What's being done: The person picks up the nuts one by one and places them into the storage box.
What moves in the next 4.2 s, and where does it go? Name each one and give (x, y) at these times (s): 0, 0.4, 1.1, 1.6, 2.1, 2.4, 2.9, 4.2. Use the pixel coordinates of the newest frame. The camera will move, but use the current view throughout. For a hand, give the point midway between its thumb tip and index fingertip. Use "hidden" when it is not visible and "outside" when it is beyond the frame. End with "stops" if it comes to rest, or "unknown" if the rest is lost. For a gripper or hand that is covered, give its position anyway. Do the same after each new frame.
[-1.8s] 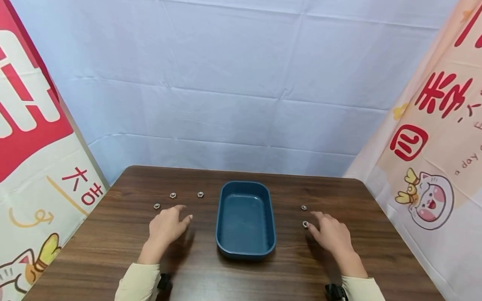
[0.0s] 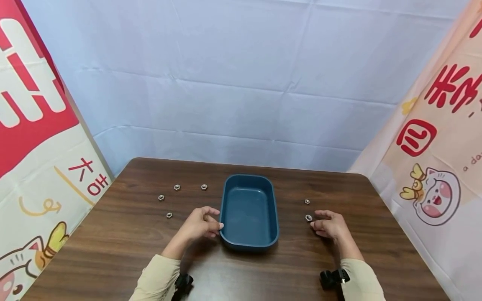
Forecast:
silver hex nut: (309, 217) (309, 217) (309, 217) (308, 218) (311, 219) (310, 218) (310, 218) (291, 204)
right hand: (319, 219) (316, 218) (312, 219) (312, 221) (315, 221) (314, 220) (314, 219) (295, 205)

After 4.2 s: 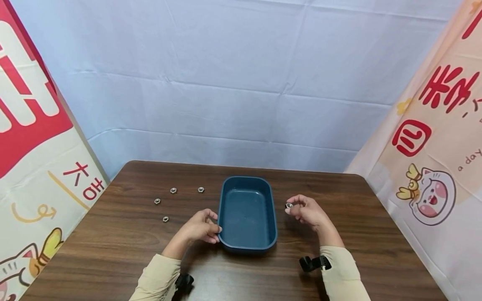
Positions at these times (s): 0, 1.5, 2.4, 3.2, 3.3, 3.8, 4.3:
silver hex nut: (289, 206) (263, 194) (247, 191) (240, 194) (239, 194) (235, 195) (233, 197)
right hand: (293, 207) (267, 195) (253, 193) (245, 194) (245, 194) (241, 196) (240, 197)

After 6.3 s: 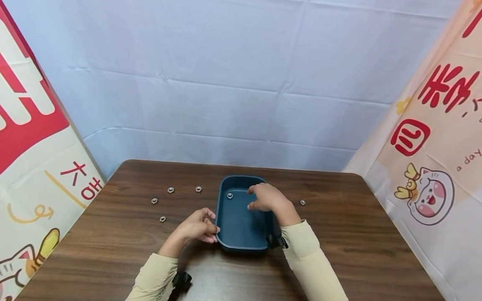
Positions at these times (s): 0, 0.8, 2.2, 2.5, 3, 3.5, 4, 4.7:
right hand: (252, 200) (272, 201) (302, 209) (306, 206) (311, 202) (309, 204) (306, 205) (303, 205)

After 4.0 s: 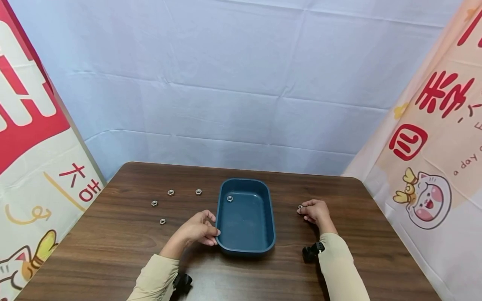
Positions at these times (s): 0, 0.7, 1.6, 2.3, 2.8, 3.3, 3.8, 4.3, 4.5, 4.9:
silver hex nut: (300, 207) (298, 207) (293, 204) (283, 199) (273, 195) (263, 194) (257, 193) (252, 192) (249, 192) (243, 193)
right hand: (305, 208) (302, 208) (298, 206) (287, 201) (277, 197) (269, 196) (262, 194) (257, 194) (255, 195) (249, 193)

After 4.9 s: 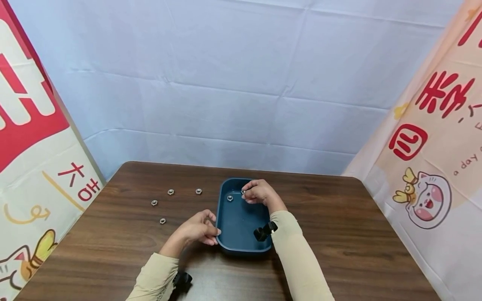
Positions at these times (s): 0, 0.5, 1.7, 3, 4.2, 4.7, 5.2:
right hand: (249, 193) (246, 196) (245, 198) (256, 204) (276, 215) (279, 228) (278, 228)

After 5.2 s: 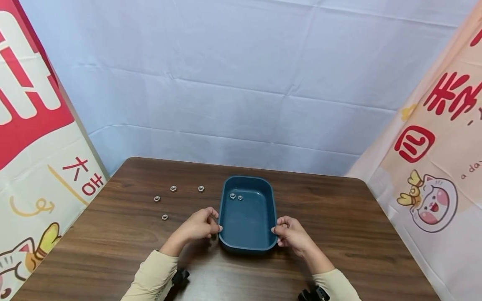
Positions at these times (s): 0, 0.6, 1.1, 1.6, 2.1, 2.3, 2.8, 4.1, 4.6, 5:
left hand: (225, 224) (217, 223) (212, 215) (206, 207) (205, 198) (204, 194) (201, 189) (207, 187) (207, 191) (209, 192)

